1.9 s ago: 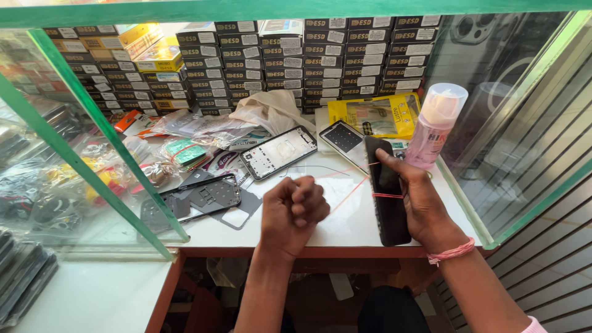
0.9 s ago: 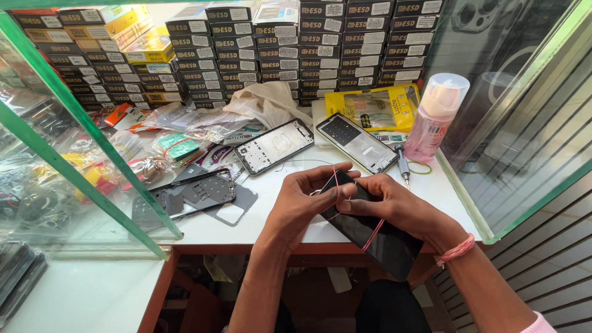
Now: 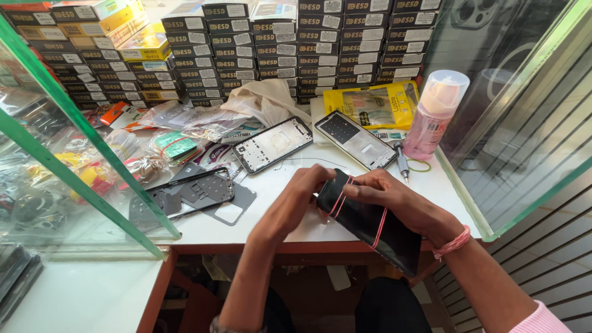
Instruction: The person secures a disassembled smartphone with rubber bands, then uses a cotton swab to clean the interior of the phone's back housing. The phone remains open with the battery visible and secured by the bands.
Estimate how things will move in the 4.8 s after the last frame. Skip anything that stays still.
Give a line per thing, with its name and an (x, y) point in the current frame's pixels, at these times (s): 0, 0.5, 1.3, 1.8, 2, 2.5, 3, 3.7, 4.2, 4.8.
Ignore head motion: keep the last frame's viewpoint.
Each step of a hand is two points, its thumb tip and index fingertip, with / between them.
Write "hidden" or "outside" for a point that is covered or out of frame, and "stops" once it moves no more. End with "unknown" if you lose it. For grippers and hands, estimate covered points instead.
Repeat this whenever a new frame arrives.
black smartphone with exposed battery: (369, 223) (367, 211) (352, 205) (357, 202) (357, 202) (359, 203) stops
red rubber band: (339, 198) (341, 179) (325, 174) (335, 169) (334, 168) (339, 170) (335, 174) (341, 173) (340, 177) (336, 179)
left hand: (321, 168)/(336, 189) (329, 174)/(335, 203) (305, 167)/(317, 164) (329, 181)/(308, 177) (329, 179)/(315, 180) (326, 181)/(319, 182) (327, 183)/(315, 175) (327, 181)/(323, 184) (327, 184)/(323, 186) (189, 279)/(171, 260)
right hand: (350, 192)/(349, 212) (358, 168)/(353, 189) (344, 185)/(346, 157) (358, 171)/(361, 155) (360, 169)/(361, 157) (360, 168)/(364, 159) (357, 165)/(363, 159) (357, 165)/(367, 165) (356, 169)/(362, 165) (357, 170)/(364, 167)

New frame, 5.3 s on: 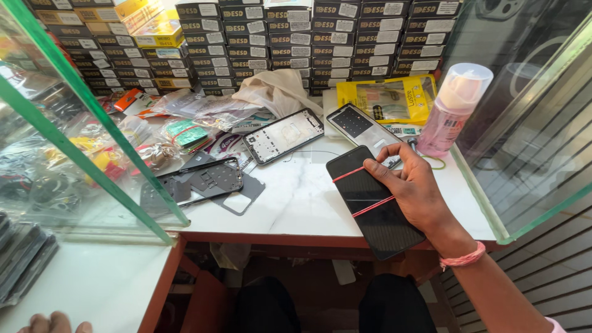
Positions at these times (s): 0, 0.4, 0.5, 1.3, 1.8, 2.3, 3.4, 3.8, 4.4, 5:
black smartphone with exposed battery: (374, 202) (374, 202) (373, 202) (374, 200) (375, 192) (374, 190) (383, 185) (382, 189) (389, 189) (383, 174)
red rubber band: (348, 174) (348, 174) (347, 174) (349, 172) (361, 160) (359, 159) (367, 153) (365, 157) (378, 155) (383, 140)
red rubber band: hidden (83, 302) (84, 302) (318, 181) (313, 176) (313, 177) (313, 177) (326, 173) hidden hidden
left hand: (85, 317)/(58, 296) (80, 312)/(58, 281) (82, 309)/(66, 276) (308, 194)/(322, 166) (317, 187)/(313, 182) (210, 272)/(192, 260) (299, 181)/(289, 172) (326, 177)/(318, 177) (364, 156)/(357, 156) (371, 165)/(355, 171)
right hand: (371, 163)/(377, 160) (370, 163)/(376, 160) (370, 164)/(376, 161) (371, 163)/(365, 167) (387, 156)/(375, 160) (384, 157)/(376, 159) (393, 150)/(379, 156) (391, 152)/(377, 155) (401, 148)/(385, 155) (410, 143)/(396, 141)

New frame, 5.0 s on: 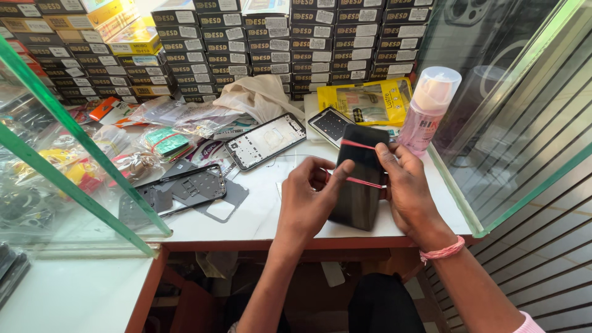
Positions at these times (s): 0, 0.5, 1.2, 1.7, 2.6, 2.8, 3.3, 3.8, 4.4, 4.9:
black smartphone with exposed battery: (359, 178) (378, 176) (366, 216) (366, 213) (384, 184) (384, 184) (383, 183) (372, 193) (370, 197) (381, 151)
red rubber band: (358, 144) (369, 142) (338, 188) (341, 184) (379, 150) (379, 149) (379, 149) (359, 160) (358, 165) (349, 156)
red rubber band: hidden (329, 166) (327, 163) (325, 160) (387, 187) (385, 187) (384, 185) (369, 190) (366, 194) (355, 178)
left hand: (347, 169)/(332, 175) (320, 153)/(334, 157) (324, 154)/(329, 146) (302, 150)/(313, 156) (378, 240)/(374, 229) (375, 240)/(369, 226) (377, 234)/(372, 225) (347, 140)/(342, 131) (353, 142)/(356, 137) (362, 165)/(365, 146)
right hand: (383, 146)/(371, 144) (392, 139)/(379, 141) (351, 168)/(342, 171) (353, 166)/(348, 165) (401, 144)/(386, 149) (401, 145)/(386, 147) (401, 144)/(386, 147) (379, 149)/(373, 147) (372, 152)/(365, 148) (437, 139)/(378, 137)

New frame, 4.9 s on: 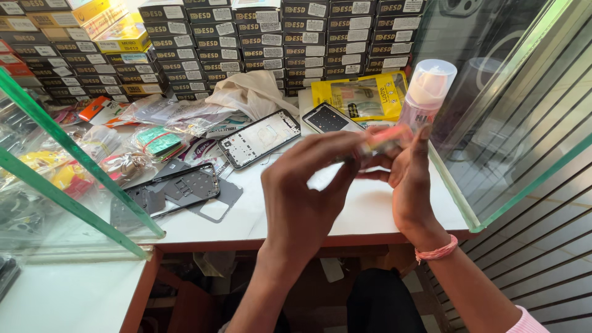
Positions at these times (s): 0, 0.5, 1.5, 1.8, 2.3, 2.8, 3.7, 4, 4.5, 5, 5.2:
black smartphone with exposed battery: (375, 146) (341, 152) (321, 189) (325, 183) (322, 188) (328, 188) (337, 192) (324, 190) (325, 189) (330, 191) (330, 191)
red rubber band: (344, 152) (335, 143) (312, 191) (320, 183) (314, 181) (318, 179) (330, 188) (321, 188) stops
red rubber band: (350, 174) (339, 158) (326, 199) (331, 191) (322, 190) (328, 190) (341, 195) (330, 194) (332, 193) stops
small metal blade: (274, 189) (274, 189) (274, 189) (274, 189) (274, 189) (274, 189) (270, 178) (271, 189) (271, 211) (272, 237) (296, 196)
left hand: (356, 161)/(357, 141) (300, 179)/(304, 162) (291, 195)/(278, 202) (273, 188)/(264, 203) (263, 186)/(261, 200) (288, 191)/(277, 175) (280, 186)/(272, 175) (274, 190)/(268, 182) (281, 247)/(268, 203) (263, 236)/(265, 225) (294, 210)/(289, 193)
right hand: (432, 132)/(373, 131) (357, 160)/(345, 153) (306, 218)/(331, 172) (312, 208)/(342, 170) (322, 206)/(340, 160) (352, 177)/(344, 161) (363, 175)/(350, 167) (323, 195)/(336, 167) (313, 213)/(334, 169) (371, 168)/(359, 159) (364, 186)/(351, 167)

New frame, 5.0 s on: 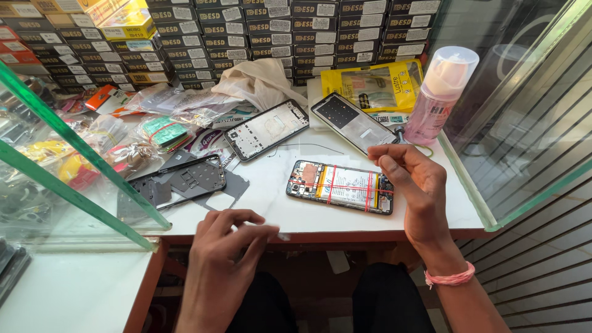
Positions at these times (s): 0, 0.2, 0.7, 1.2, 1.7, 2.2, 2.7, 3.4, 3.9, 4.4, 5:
black smartphone with exposed battery: (339, 187) (339, 187) (347, 186) (333, 171) (333, 152) (315, 160) (304, 161) (302, 157) stops
red rubber band: (331, 185) (331, 185) (326, 184) (323, 183) (343, 163) (325, 150) (291, 152) stops
red rubber band: (346, 188) (346, 188) (355, 186) (362, 161) (335, 156) (311, 156) (305, 162) stops
small metal blade: (281, 236) (307, 194) (405, 145) (412, 141) (397, 148) (402, 142) (377, 165) (374, 173) stops
left hand: (271, 232)/(274, 221) (304, 206)/(298, 188) (371, 209)/(369, 159) (361, 186)/(357, 147) (317, 137)/(309, 126) (288, 165)/(292, 155) (324, 169)/(318, 143) (335, 178)/(302, 141) (335, 177)/(302, 142) (335, 179)/(301, 143) (336, 178)/(296, 135)
right hand: (386, 162)/(373, 152) (379, 181)/(364, 161) (420, 149)/(413, 140) (425, 141)/(424, 139) (413, 147)/(409, 145) (407, 149)/(405, 145) (370, 174)/(370, 168) (365, 175)/(366, 174) stops

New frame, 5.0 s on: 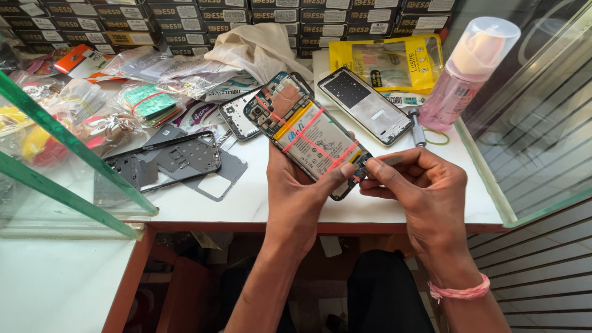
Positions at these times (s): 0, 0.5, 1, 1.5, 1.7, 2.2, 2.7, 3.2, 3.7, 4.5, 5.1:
black smartphone with exposed battery: (309, 137) (310, 139) (296, 136) (300, 137) (301, 137) (304, 135) (319, 146) (352, 158) (357, 162) (355, 167) (353, 156)
red rubber band: (302, 130) (297, 131) (285, 128) (288, 129) (290, 128) (291, 126) (311, 134) (342, 143) (344, 147) (342, 152) (346, 144)
red rubber band: (314, 145) (313, 145) (301, 141) (303, 142) (305, 141) (307, 139) (312, 155) (345, 163) (348, 169) (345, 172) (346, 163)
small metal blade: (388, 161) (384, 201) (374, 209) (374, 219) (398, 171) (381, 162) (389, 132) (358, 142) (360, 143) (357, 145) (368, 139)
left hand: (352, 167)/(305, 114) (346, 164)/(310, 123) (333, 153)/(300, 125) (335, 152)/(302, 125) (337, 153)/(303, 125) (344, 158)/(306, 120) (325, 168)/(314, 131) (356, 184)/(321, 136) (358, 213)/(331, 167) (351, 210)/(368, 175) (354, 180)/(343, 160)
right hand: (377, 165)/(379, 161) (388, 166)/(386, 159) (384, 166)/(380, 154) (399, 240)/(372, 216) (405, 185)/(405, 163) (397, 174)/(386, 158) (398, 141)/(386, 137) (369, 149)/(361, 144) (368, 150)/(362, 146) (371, 148)/(361, 144) (379, 147)/(371, 141)

